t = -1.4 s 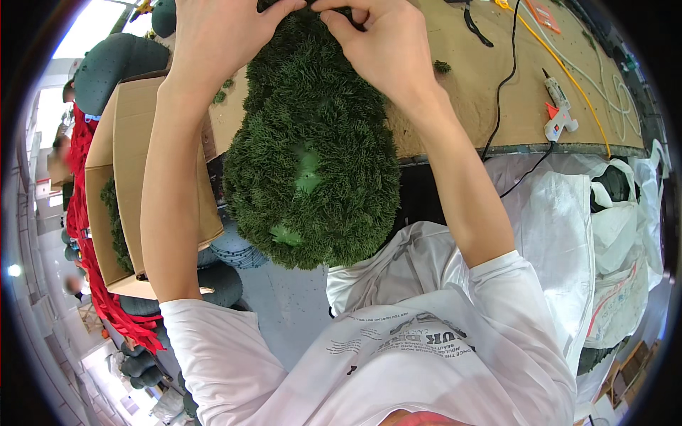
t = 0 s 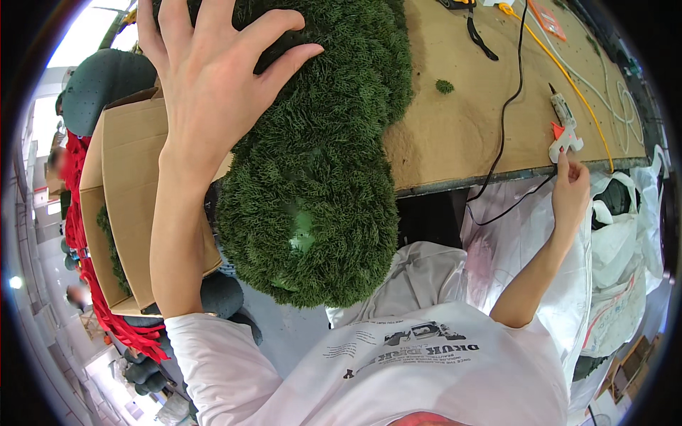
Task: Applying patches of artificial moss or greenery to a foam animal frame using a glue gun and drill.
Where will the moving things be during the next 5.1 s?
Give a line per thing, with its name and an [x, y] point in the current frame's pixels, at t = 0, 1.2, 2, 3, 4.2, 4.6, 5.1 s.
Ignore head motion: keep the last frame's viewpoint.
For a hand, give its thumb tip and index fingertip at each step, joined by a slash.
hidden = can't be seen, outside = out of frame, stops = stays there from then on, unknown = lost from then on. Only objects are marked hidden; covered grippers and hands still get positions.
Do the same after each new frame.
green moss-covered foam animal figure: [314, 128] [308, 139] [293, 124] [307, 155] [304, 160] [303, 156] [327, 118]
white hot glue gun with orange trigger: [564, 128] [555, 88] hidden [555, 94] stops
yellow and black cordless drill: [456, 3] [456, 3] outside [412, 111] [157, 293] [479, 108] outside
left hand: [256, 38]/[249, 28] [273, 54]/[268, 39] [302, 57]/[288, 36] [299, 50]/[287, 28] [296, 48]/[286, 21] [293, 46]/[277, 33] [265, 48]/[261, 34]
right hand: [562, 151]/[567, 155] [544, 101]/[532, 90] outside [531, 100]/[511, 78] [480, 106]/[445, 79] [594, 87]/[584, 73] outside

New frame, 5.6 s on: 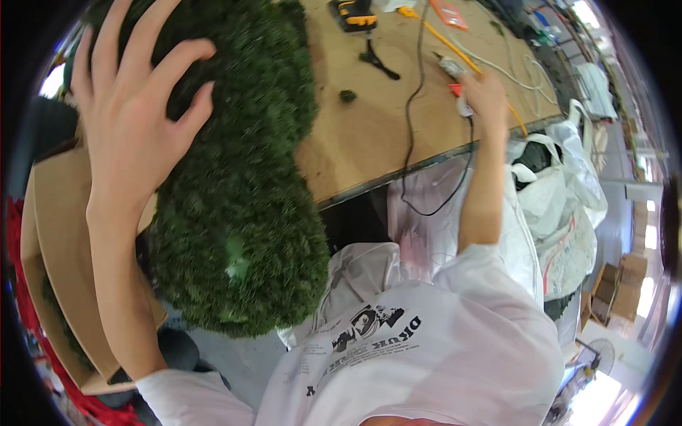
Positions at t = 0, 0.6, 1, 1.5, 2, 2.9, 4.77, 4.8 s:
green moss-covered foam animal figure: [240, 144] [244, 150] [233, 166] [224, 176] [221, 183] [226, 176] [241, 159] [242, 160]
white hot glue gun with orange trigger: [456, 77] [491, 86] [463, 77] [313, 53] [301, 54] [310, 51] [483, 105] [483, 105]
left hand: [193, 75]/[206, 53] [194, 70]/[212, 47] [187, 84]/[190, 64] [176, 65]/[177, 50] [174, 59]/[172, 46] [191, 86]/[188, 66] [160, 85]/[169, 64] [159, 83]/[168, 62]
right hand: [460, 72]/[473, 88] [482, 95]/[477, 101] [438, 109]/[420, 86] [328, 98]/[308, 81] [323, 95]/[307, 81] [325, 95]/[319, 89] [362, 93]/[369, 75] [345, 97]/[350, 77]

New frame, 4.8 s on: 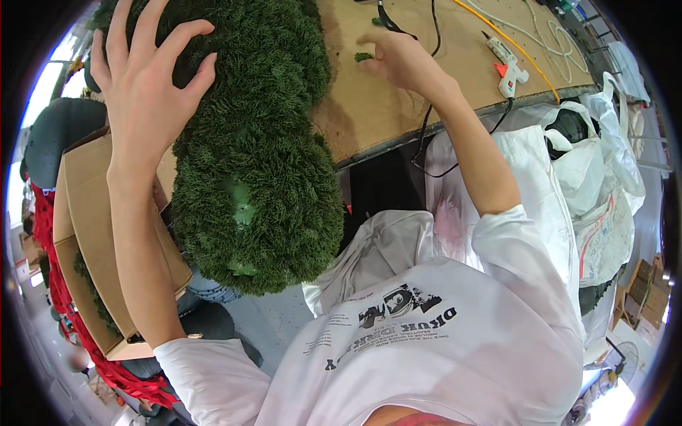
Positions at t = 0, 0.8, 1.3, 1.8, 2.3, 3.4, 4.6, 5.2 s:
green moss-covered foam animal figure: [256, 122] [261, 116] [251, 113] [244, 118] [241, 128] [236, 140] [233, 147] [239, 139]
small sprig of artificial greenery: [363, 56] [366, 81] [335, 62] [298, 55] [217, 29] hidden hidden [237, 26]
left hand: [173, 64]/[178, 45] [213, 45]/[221, 24] [185, 62]/[187, 45] [192, 59]/[192, 42] [196, 55]/[193, 40] [172, 33]/[181, 29] [189, 32]/[201, 10] [185, 33]/[101, 29]
right hand: [361, 62]/[364, 44] [356, 96]/[352, 75] [339, 73]/[321, 50] [300, 69]/[294, 46] [228, 22]/[228, 22] [221, 33]/[230, 28] [226, 32]/[232, 29] [241, 23]/[255, 14]

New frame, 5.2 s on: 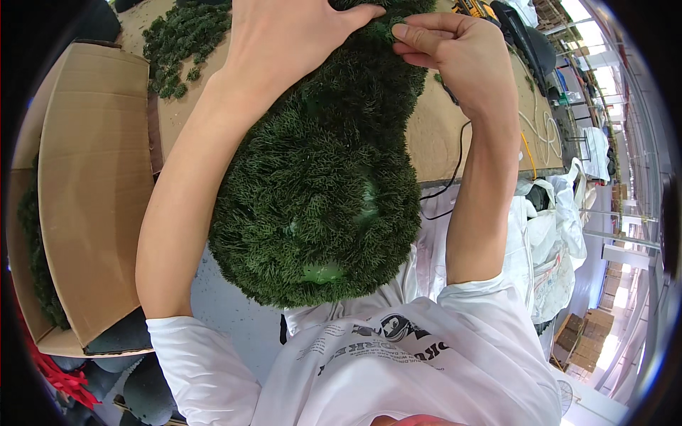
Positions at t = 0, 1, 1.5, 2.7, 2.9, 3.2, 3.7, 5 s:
green moss-covered foam animal figure: [332, 128] [332, 128] [334, 128] [361, 104] [363, 104] [361, 107] [362, 109] [342, 94]
left hand: outside outside outside [371, 8]/outside [367, 8]/outside [383, 12]/outside unknown
right hand: [400, 27]/[403, 25] [393, 27]/[402, 26] [399, 27]/[422, 41] [398, 19]/[413, 35] [399, 22]/[417, 43] [395, 23]/[414, 41] [394, 24]/[414, 42] outside

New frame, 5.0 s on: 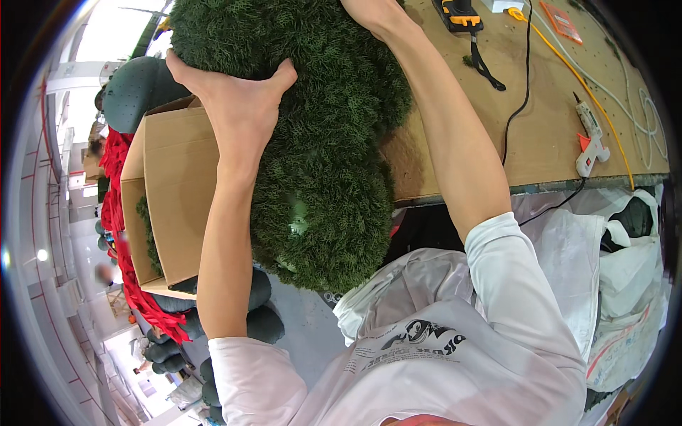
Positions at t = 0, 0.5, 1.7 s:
green moss-covered foam animal figure: [325, 122] [323, 102] [315, 100]
left hand: [282, 63]/[175, 53] [278, 69]/[173, 63] outside
right hand: outside outside [313, 2]/outside

